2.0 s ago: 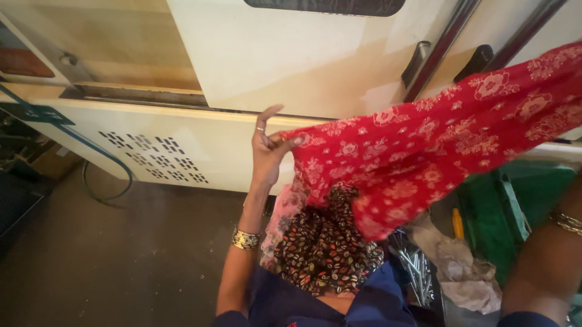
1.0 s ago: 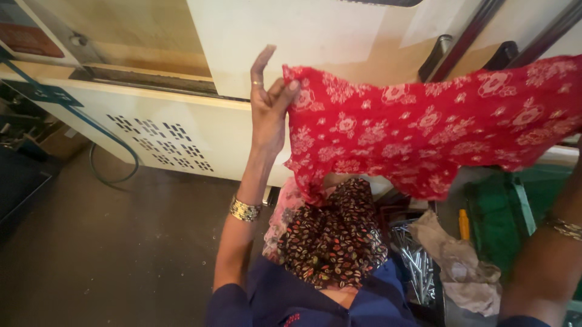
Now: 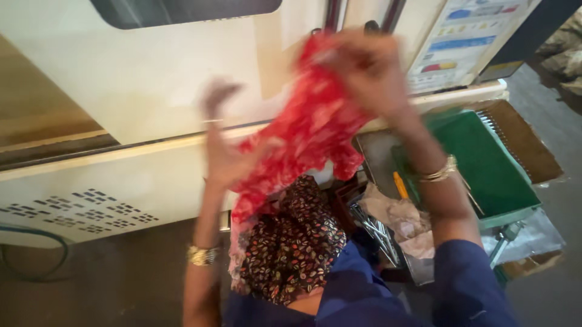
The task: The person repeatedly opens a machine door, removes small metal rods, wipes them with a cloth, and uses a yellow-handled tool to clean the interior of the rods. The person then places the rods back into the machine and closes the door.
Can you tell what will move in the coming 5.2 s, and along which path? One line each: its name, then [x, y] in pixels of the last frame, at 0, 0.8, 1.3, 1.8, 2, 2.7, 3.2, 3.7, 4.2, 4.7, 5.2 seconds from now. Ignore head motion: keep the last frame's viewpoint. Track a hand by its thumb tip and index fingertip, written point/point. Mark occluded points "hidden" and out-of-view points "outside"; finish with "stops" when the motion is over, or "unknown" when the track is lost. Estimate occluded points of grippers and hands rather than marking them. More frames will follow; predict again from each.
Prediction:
red floral cloth: [305, 132] [238, 149] [231, 166] [239, 169] [282, 167] [276, 185] [266, 177] [272, 174] [266, 213] [274, 207] [275, 204]
left hand: [275, 147]/[228, 99] [214, 120]/[217, 105] [146, 120]/[152, 101] [155, 137]/[155, 115] [209, 195]/[224, 149] [254, 151]/[223, 116] [208, 161]/[178, 132] [200, 163]/[175, 140] [277, 159]/[267, 134] [277, 171]/[259, 142] [267, 163]/[248, 143]
right hand: [329, 61]/[322, 53] [279, 183]/[276, 163] [307, 145]/[302, 138] [330, 106]/[323, 107] [325, 104]/[318, 107] [306, 180]/[294, 163] [347, 144]/[342, 137] [358, 124]/[355, 122] [290, 188]/[278, 159] [290, 167]/[286, 166] [294, 163]/[288, 158]

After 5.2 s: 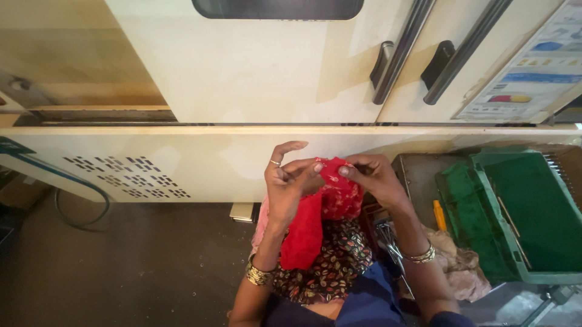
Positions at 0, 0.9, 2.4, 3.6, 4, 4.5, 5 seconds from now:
red floral cloth: [316, 207] [334, 211] [379, 105] [368, 86] [286, 90] [243, 96] [201, 96]
cream sliding machine door with window: [275, 50] [275, 50] [348, 65] [258, 24] [193, 40] [112, 33] [58, 10]
small metal rod: hidden hidden outside [511, 221] [422, 154] [339, 125] outside
left hand: [318, 166]/[304, 144] [287, 231]/[297, 206] [381, 20]/[397, 23] outside [245, 3]/[258, 7] [185, 7]/[206, 16] [126, 10]/[148, 20]
right hand: [342, 171]/[336, 165] [382, 180]/[371, 170] outside [501, 223]/[520, 218] [400, 168]/[415, 153] [339, 121]/[343, 124] outside

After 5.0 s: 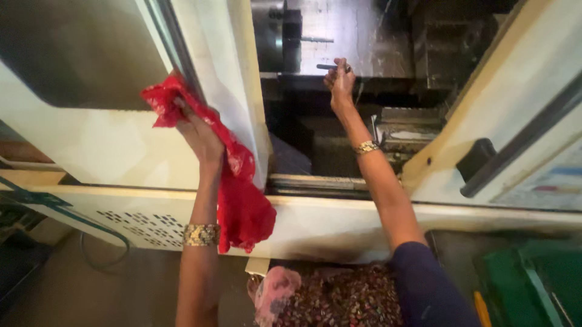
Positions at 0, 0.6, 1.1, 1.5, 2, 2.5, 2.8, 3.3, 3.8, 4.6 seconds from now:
red floral cloth: [235, 173] [219, 157] [222, 158] [225, 154] [225, 154] [222, 154] [224, 157] [225, 162] [216, 165] [258, 177]
cream sliding machine door with window: [123, 104] [118, 78] [118, 78] [118, 78] [118, 78] [118, 78] [118, 78] [118, 78] [173, 74] [234, 110]
small metal rod: [329, 67] [343, 42] [321, 40] [322, 38] [329, 37] [321, 37] [318, 40] [319, 39] [325, 33] [325, 33]
small metal rod: [316, 39] [349, 42] [338, 47] [328, 44] [354, 47] [334, 45] [330, 49] [330, 47] [370, 93] outside
left hand: [179, 102]/[196, 106] [161, 98]/[183, 106] [165, 100]/[190, 110] [167, 98]/[195, 111] [168, 98]/[191, 112] [165, 98]/[190, 111] [168, 101]/[192, 111] [184, 106]/[182, 106] [211, 109]/[202, 108] [235, 114]/[214, 103]
right hand: [342, 57]/[334, 60] [359, 37]/[351, 38] [350, 35]/[339, 39] [342, 27]/[330, 32] [343, 37]/[345, 37] [322, 48]/[328, 34] [319, 55]/[325, 37] [319, 58]/[327, 37] [360, 89]/[370, 59] outside

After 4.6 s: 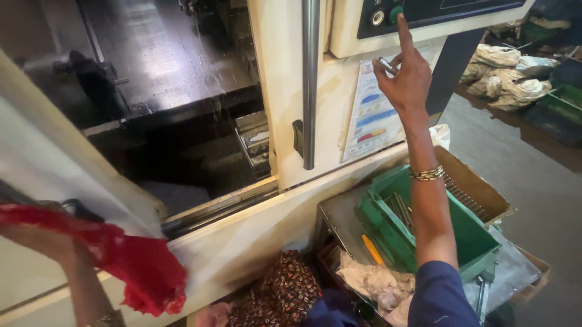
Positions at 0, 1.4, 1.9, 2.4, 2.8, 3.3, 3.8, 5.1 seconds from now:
red floral cloth: [118, 253] [275, 187] [305, 243] [335, 244] [313, 288] [304, 284] [314, 292] [294, 299]
cream sliding machine door with window: [45, 200] [167, 167] [173, 168] stops
small metal rod: [388, 67] [355, 209] [337, 229] [363, 212] [356, 213] [346, 200] [347, 216] [347, 216]
left hand: [46, 204]/[7, 206] [244, 143]/[242, 127] [304, 239]/[316, 226] [341, 231]/[363, 219] [344, 294]/[340, 311] [336, 301]/[320, 271] [301, 276]/[281, 240] [266, 277]/[256, 257]
right hand: [376, 62]/[404, 14] [351, 213]/[353, 206] [331, 238]/[331, 217] [365, 223]/[363, 210] [354, 218]/[356, 206] [347, 202]/[347, 200] [310, 281]/[300, 247] [297, 256]/[284, 254]

